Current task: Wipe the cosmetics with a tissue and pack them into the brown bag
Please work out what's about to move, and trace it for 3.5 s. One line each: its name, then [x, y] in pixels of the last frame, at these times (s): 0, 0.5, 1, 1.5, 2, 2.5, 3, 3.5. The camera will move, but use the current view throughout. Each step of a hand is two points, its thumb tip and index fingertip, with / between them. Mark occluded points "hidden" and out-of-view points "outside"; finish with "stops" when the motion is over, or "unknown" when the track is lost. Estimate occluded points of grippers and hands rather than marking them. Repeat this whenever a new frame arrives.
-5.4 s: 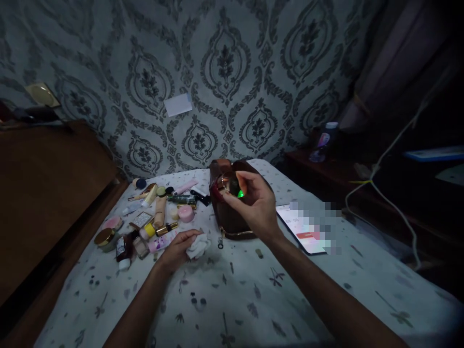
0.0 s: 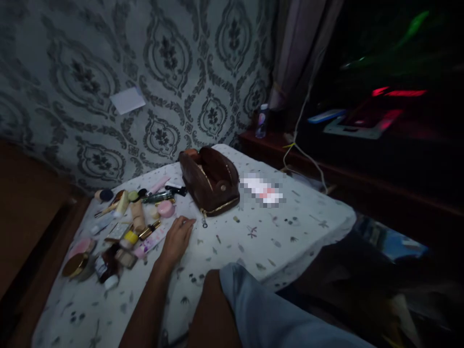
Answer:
white tissue: hidden hidden hidden hidden [57, 269] [55, 275] [36, 285] [27, 293]
left hand: [191, 226]/[197, 220] [186, 224]/[192, 219] [155, 215]/[157, 210] [81, 242]/[88, 232] [45, 273]/[53, 260] [40, 278]/[49, 263] [14, 294]/[25, 279] [1, 303]/[13, 288]

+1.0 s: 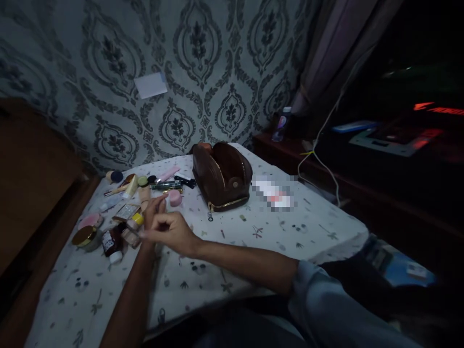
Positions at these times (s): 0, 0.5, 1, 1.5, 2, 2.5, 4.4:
white tissue: hidden hidden [72, 234] [69, 240] [51, 245] [43, 251] [35, 253]
beige bottle with navy cap: [114, 177] [114, 177] [114, 177] [114, 177] [114, 177] [114, 177] [123, 173]
left hand: [165, 201]/[168, 196] [96, 214]/[102, 206] [61, 235]/[68, 225] [56, 239]/[65, 228] [33, 249]/[42, 238] [22, 255]/[32, 245] [14, 257]/[18, 248]
right hand: [134, 238]/[154, 238] [164, 205]/[171, 217] [163, 217]/[170, 224] [120, 213]/[122, 207] [117, 220]/[121, 211] [118, 220]/[120, 210] [119, 177]/[120, 168]

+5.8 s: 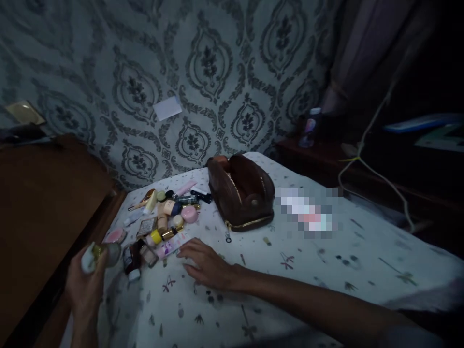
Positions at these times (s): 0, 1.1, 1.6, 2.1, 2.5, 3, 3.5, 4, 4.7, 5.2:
white tissue: hidden [207, 261] [190, 263] [188, 268] [192, 262] [193, 255] [186, 255] [192, 257] [195, 251] [198, 249]
frosted jar with gold lid: hidden [209, 260] [199, 259] [198, 261] [200, 253] [204, 251] [201, 256] [200, 251] [202, 245] [204, 242]
right hand: [184, 267]/[175, 259] [202, 274]/[195, 255] [198, 283]/[192, 251] [200, 283]/[191, 246] [203, 270]/[196, 248] [203, 270]/[194, 244] [207, 269]/[193, 245] [205, 266]/[197, 243] [207, 258]/[199, 237] [205, 255]/[209, 243]

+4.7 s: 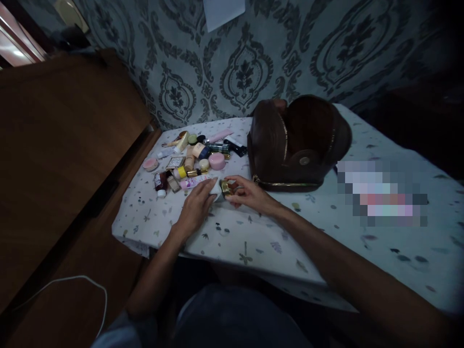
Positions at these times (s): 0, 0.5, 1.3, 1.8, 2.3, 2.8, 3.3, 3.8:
white tissue: [215, 189] [218, 190] [216, 186] [213, 190] [214, 191] [212, 199] stops
frosted jar with gold lid: [223, 189] [226, 187] [223, 195] [221, 201] [222, 201] [224, 204] [225, 209] [224, 205]
left hand: [215, 195]/[219, 179] [216, 198]/[220, 181] [218, 182]/[217, 189] [216, 187]/[215, 194] [216, 192]/[216, 197] [214, 197]/[216, 201] [214, 198]/[208, 210] [214, 199]/[216, 200]
right hand: [225, 198]/[222, 181] [224, 196]/[231, 188] [222, 205]/[220, 182] [224, 211]/[219, 190] [224, 212]/[218, 192] [223, 220]/[214, 188] [224, 224]/[221, 205] [223, 219]/[216, 197]

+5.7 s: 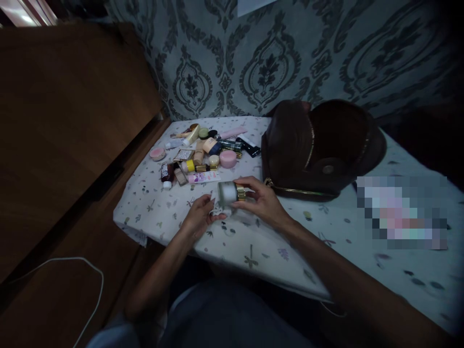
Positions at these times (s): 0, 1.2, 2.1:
white tissue: [219, 207] [224, 210] [222, 188]
left hand: [221, 198]/[215, 199] [226, 200]/[220, 200] [221, 188]/[225, 179]
right hand: [231, 203]/[232, 184] [230, 202]/[232, 183] [228, 207]/[236, 168]

